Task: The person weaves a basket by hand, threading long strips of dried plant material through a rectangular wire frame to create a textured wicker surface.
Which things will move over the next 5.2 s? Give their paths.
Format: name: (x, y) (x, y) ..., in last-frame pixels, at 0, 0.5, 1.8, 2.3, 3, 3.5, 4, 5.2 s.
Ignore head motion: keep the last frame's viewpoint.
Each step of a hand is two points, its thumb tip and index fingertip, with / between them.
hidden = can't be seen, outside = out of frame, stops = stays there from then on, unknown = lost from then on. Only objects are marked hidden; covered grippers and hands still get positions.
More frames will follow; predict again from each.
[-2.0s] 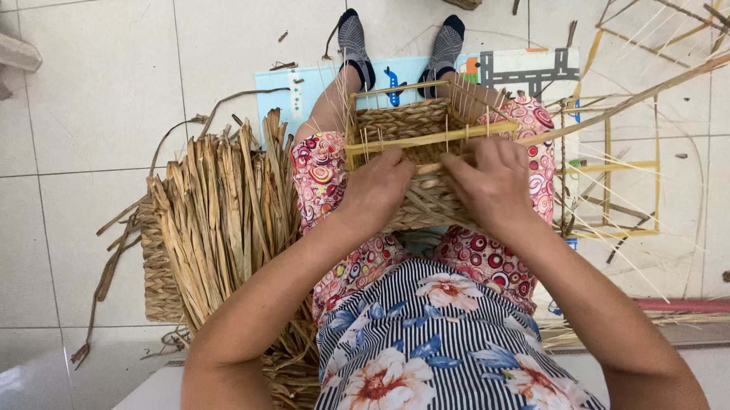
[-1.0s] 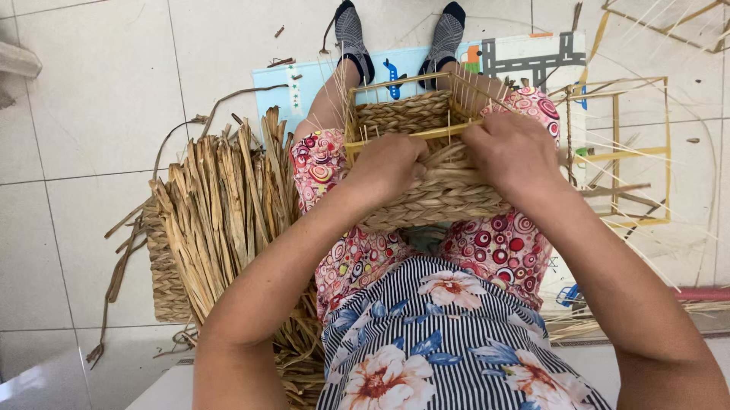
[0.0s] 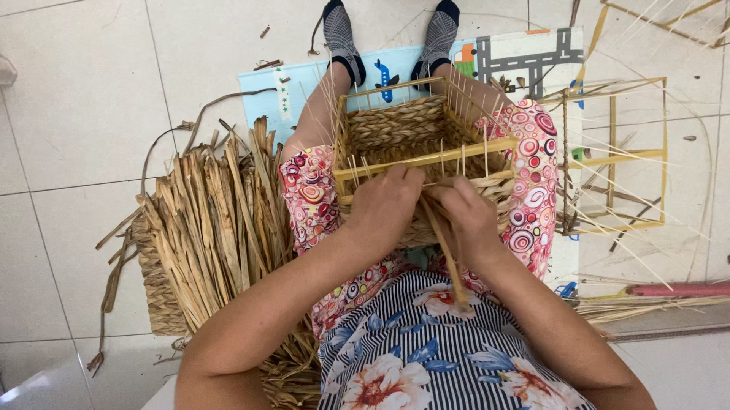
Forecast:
long dried plant strip: (439, 188) (439, 198) hidden hidden (489, 268) (489, 268) (489, 268) (525, 186)
short dried plant strip: (447, 256) (428, 252) (416, 231) (414, 191) (467, 144) (486, 146) (437, 186) (439, 184)
left hand: (406, 197)/(411, 183) (394, 185)/(399, 181) (398, 201)/(411, 204) (410, 182)/(417, 179) (436, 185)/(436, 188) (440, 175)/(451, 179) (416, 93)/(420, 79) (422, 177)/(424, 170)
right hand: (425, 205)/(432, 192) (421, 225)/(412, 198) (408, 232)/(405, 203) (432, 219)/(431, 196) (446, 220)/(447, 205) (465, 203)/(462, 177) (469, 207)/(459, 202) (474, 193)/(469, 182)

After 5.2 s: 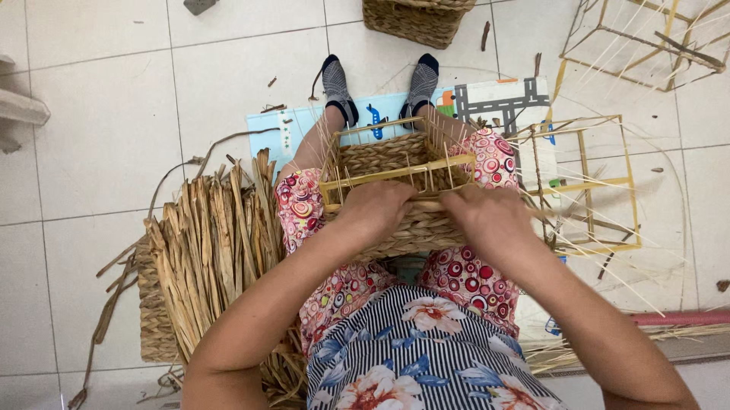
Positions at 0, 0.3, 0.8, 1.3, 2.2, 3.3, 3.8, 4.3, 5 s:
rectangular wire-frame wicker basket: (399, 189) (401, 191) (406, 183) (404, 183) (400, 185) (403, 181) (396, 185) (413, 181) (404, 181)
long dried plant strip: (502, 205) (536, 161) (540, 142) (548, 141) (479, 196) (427, 206) (393, 219) (390, 251) (390, 251)
short dried plant strip: (427, 206) (430, 217) (435, 235) (427, 244) (434, 222) (474, 171) (451, 189) (468, 182) (486, 189)
left hand: (411, 200)/(413, 193) (414, 198)/(408, 200) (419, 195)/(417, 189) (418, 198)/(421, 188) (430, 194)/(432, 188) (444, 198)/(433, 187) (432, 187)/(427, 182) (197, 213)/(199, 216) (275, 219)/(272, 218)
right hand: (459, 215)/(454, 205) (448, 213)/(441, 201) (433, 212)/(431, 205) (442, 212)/(435, 206) (436, 245)/(441, 222) (463, 198)/(461, 193) (462, 201)/(475, 200) (489, 183)/(508, 174) (416, 231)/(409, 218)

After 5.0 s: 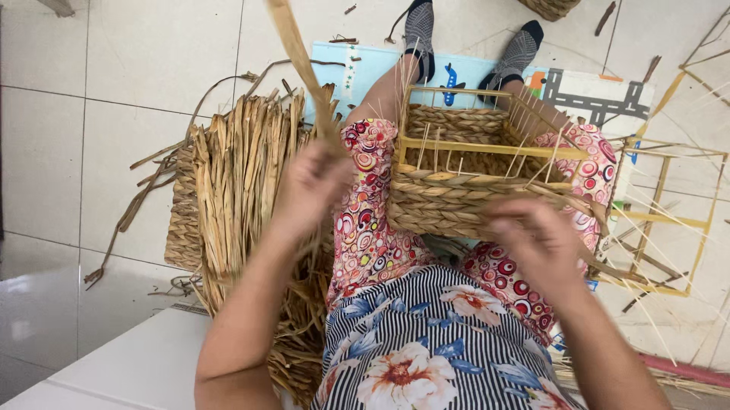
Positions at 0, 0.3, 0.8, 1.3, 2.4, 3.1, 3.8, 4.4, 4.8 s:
long dried plant strip: (593, 262) (593, 262) (593, 262) hidden (651, 194) (647, 200) (649, 174) hidden hidden
long pale dried plant strip: (302, 68) (401, 166) (633, 190) (538, 213) (661, 212) (594, 157) (568, 245) (658, 227) (690, 176)
left hand: (351, 168)/(348, 166) (449, 188)/(448, 176) (491, 174)/(491, 161) (533, 207)/(531, 205) (543, 198)/(545, 184) (545, 192)/(541, 185) (535, 182)/(536, 179) (549, 184)/(551, 181) (551, 188)/(544, 184)
right hand: (495, 224)/(493, 209) (520, 249)/(511, 239) (637, 250)/(649, 222) (546, 222)/(550, 212) (549, 231)/(564, 215) (542, 191)/(542, 187) (575, 199)/(579, 188) (570, 216)/(576, 205) (580, 205)/(600, 196)

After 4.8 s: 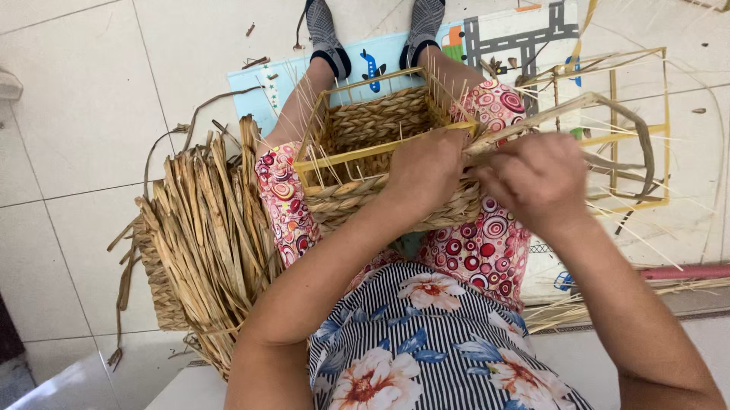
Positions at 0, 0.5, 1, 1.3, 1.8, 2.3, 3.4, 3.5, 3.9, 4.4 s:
rectangular wire-frame wicker basket: (386, 150) (383, 157) (380, 159) stops
long dried plant strip: hidden hidden hidden (490, 194) (521, 213) (526, 226) (525, 229) (523, 227) (527, 226) (550, 240)
long pale dried plant strip: (576, 105) (577, 149) (558, 124) (544, 137) (532, 110) (537, 157) (501, 137) (523, 126) (550, 135) (604, 166)
left hand: (459, 157)/(453, 154) (459, 167)/(459, 159) (454, 166)/(452, 162) (449, 160)/(447, 154) (455, 173)/(456, 160) (464, 181)/(475, 150) (461, 183)/(458, 127) (460, 180)/(458, 135) (451, 173)/(456, 149) (477, 159)/(480, 150)
right hand: (484, 169)/(496, 156) (485, 147)/(482, 137) (475, 152)/(468, 146) (464, 138)/(463, 137) (475, 141)/(472, 137) (483, 143)/(487, 132) (518, 122)/(526, 113) (543, 105)/(552, 93) (603, 100)/(609, 103) (634, 141)/(643, 130)

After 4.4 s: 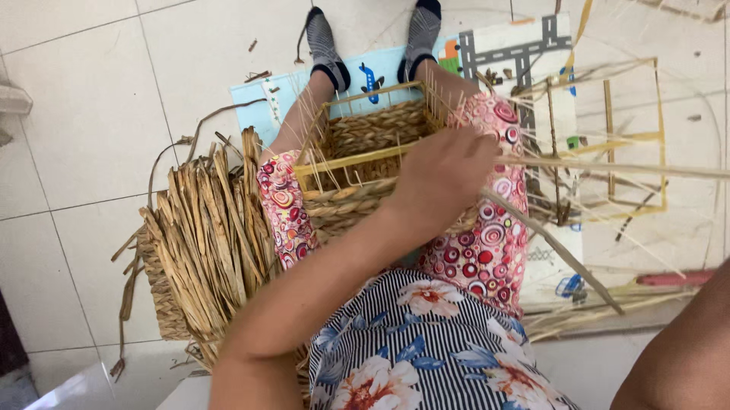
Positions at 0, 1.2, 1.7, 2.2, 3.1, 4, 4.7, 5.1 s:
rectangular wire-frame wicker basket: (382, 163) (414, 182) (429, 194) (424, 148) stops
long dried plant strip: (550, 239) (481, 231) (444, 255) (434, 207) (501, 237) (425, 224) (455, 129) (378, 203)
long pale dried plant strip: (605, 167) (578, 165) (503, 240) (442, 171) (438, 166) (408, 172) (364, 199) (475, 144)
left hand: (476, 158)/(480, 149) (389, 226)/(390, 225) (331, 233)/(336, 226) (308, 183)/(306, 173) (322, 180)/(324, 175) (325, 171)/(319, 166) (332, 185)/(334, 178) (343, 174)/(344, 168)
right hand: (635, 143)/(644, 133) (525, 137)/(507, 142) (574, 125)/(575, 103) (521, 134)/(546, 97) (362, 198)/(356, 184) (429, 174)/(440, 160) (358, 178)/(345, 166) (373, 190)/(373, 183)

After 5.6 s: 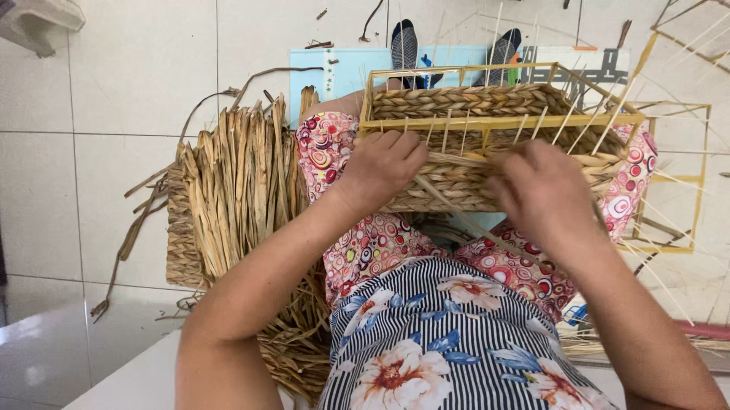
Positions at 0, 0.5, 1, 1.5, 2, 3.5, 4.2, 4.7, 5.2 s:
long dried plant strip: (468, 162) (583, 212) (539, 154) (472, 188) (550, 153) (593, 223) (506, 151) (481, 178) (508, 147)
long pale dried plant strip: (468, 222) (544, 100) (561, 236) (490, 159) (449, 170) (560, 128) (487, 187) (508, 158) hidden
left hand: (414, 152)/(414, 148) (419, 150)/(421, 148) (426, 149)/(427, 146) (434, 147)/(438, 138) (442, 152)/(446, 146) (455, 147)/(460, 146) (457, 152)/(462, 144) (467, 136)/(465, 136) (485, 160)/(476, 151)
right hand: (496, 179)/(497, 159) (451, 167)/(449, 158) (445, 178)/(445, 167) (505, 169)/(512, 162) (464, 175)/(463, 170) (497, 162)/(498, 156) (508, 159)/(513, 145) (501, 200)/(515, 174) (525, 144)/(534, 143)

